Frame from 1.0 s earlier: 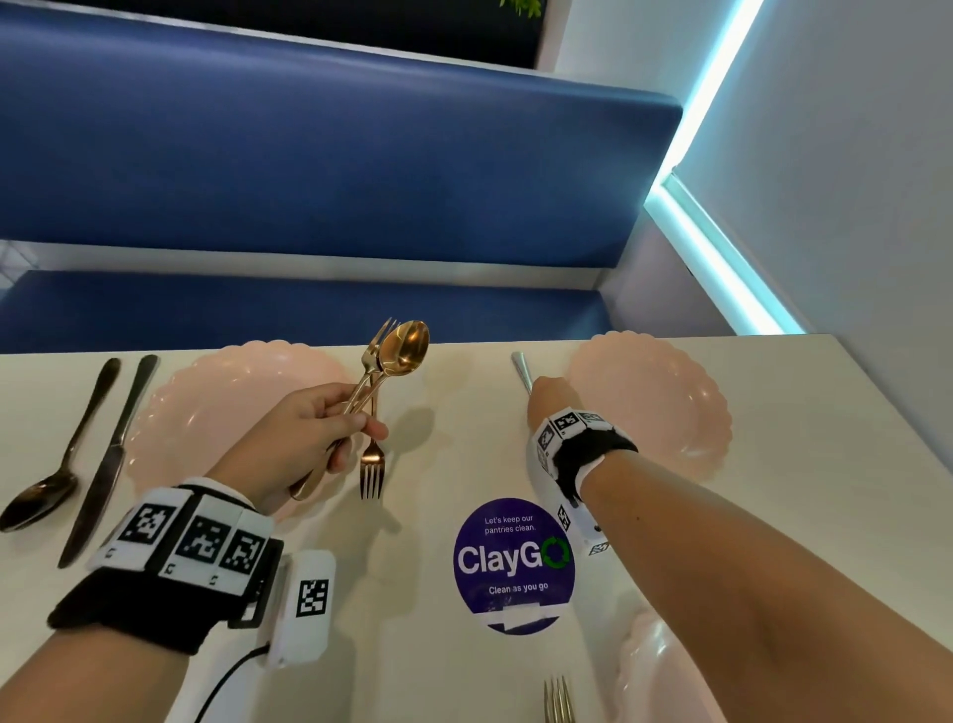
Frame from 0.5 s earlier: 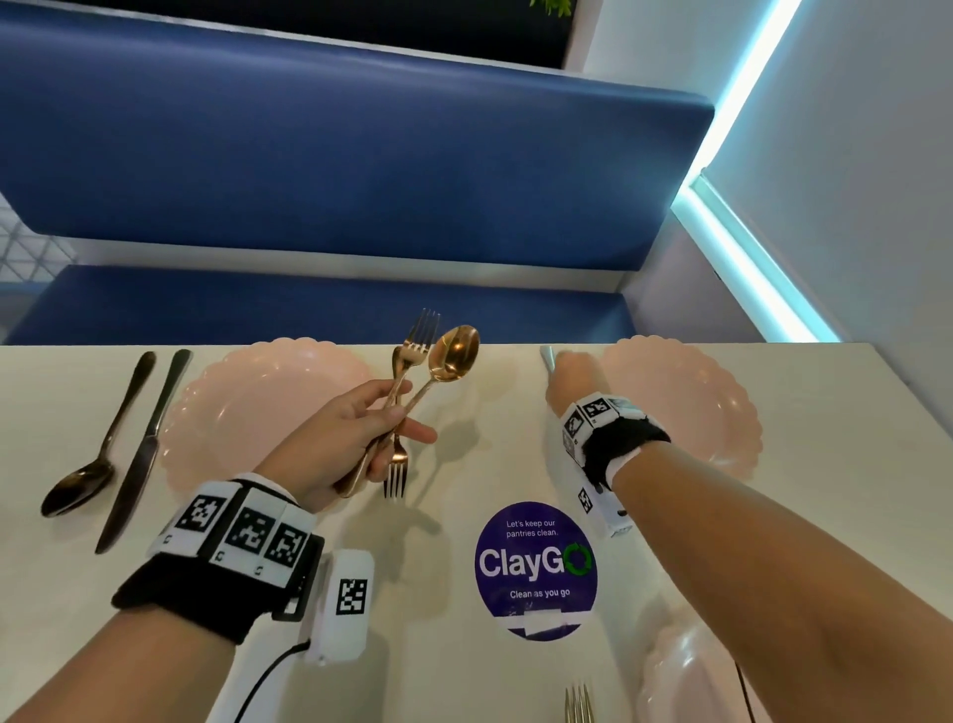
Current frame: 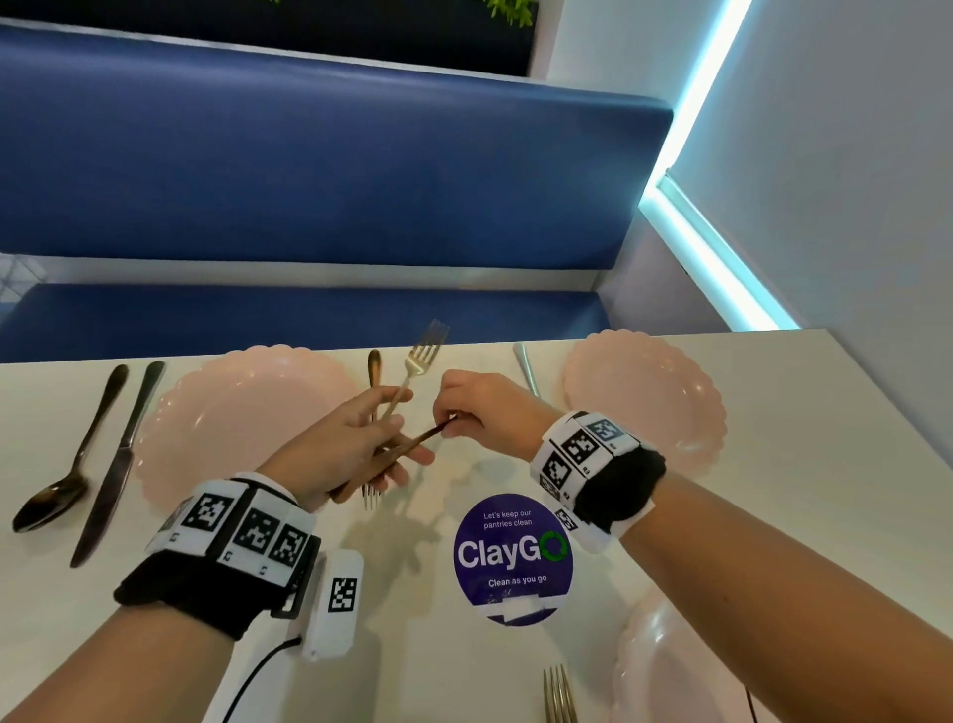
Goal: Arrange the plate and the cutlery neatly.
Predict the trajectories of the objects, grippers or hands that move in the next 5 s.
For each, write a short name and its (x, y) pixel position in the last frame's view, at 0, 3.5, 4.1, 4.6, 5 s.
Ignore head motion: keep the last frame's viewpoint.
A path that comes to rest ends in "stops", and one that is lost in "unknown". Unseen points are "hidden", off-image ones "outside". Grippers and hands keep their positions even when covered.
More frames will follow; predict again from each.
gold spoon: (417, 441) (516, 409) stops
clear drinking glass: hidden outside outside outside (10, 635)

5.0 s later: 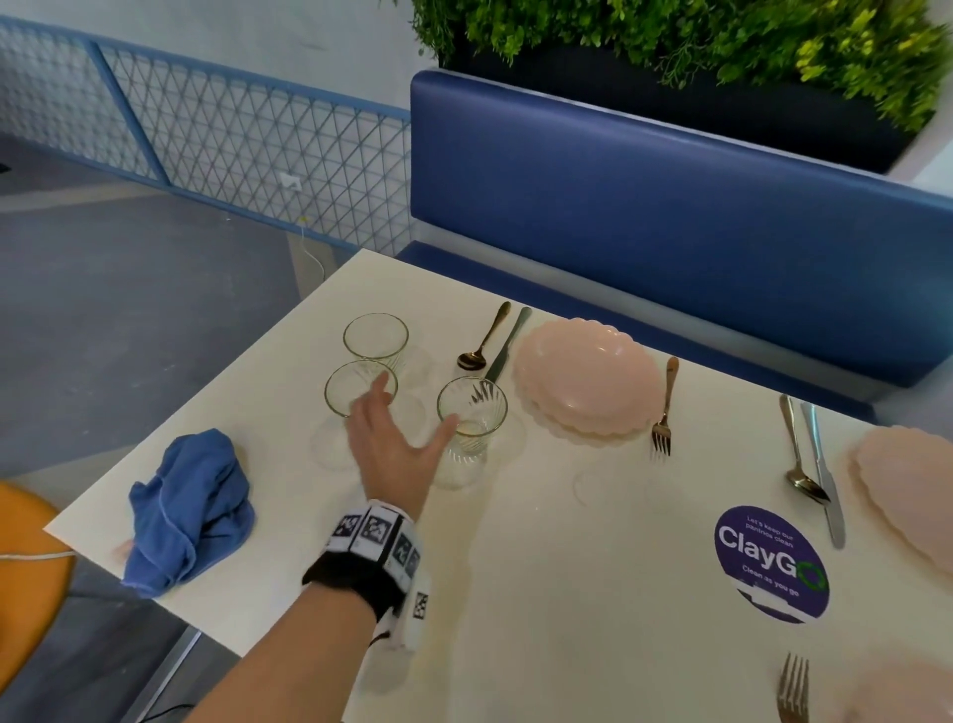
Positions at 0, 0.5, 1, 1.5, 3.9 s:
clear drinking glass: (360, 392) hidden hidden hidden (870, 560)
clear drinking glass: (377, 341) (377, 341) (377, 341) (377, 341) outside

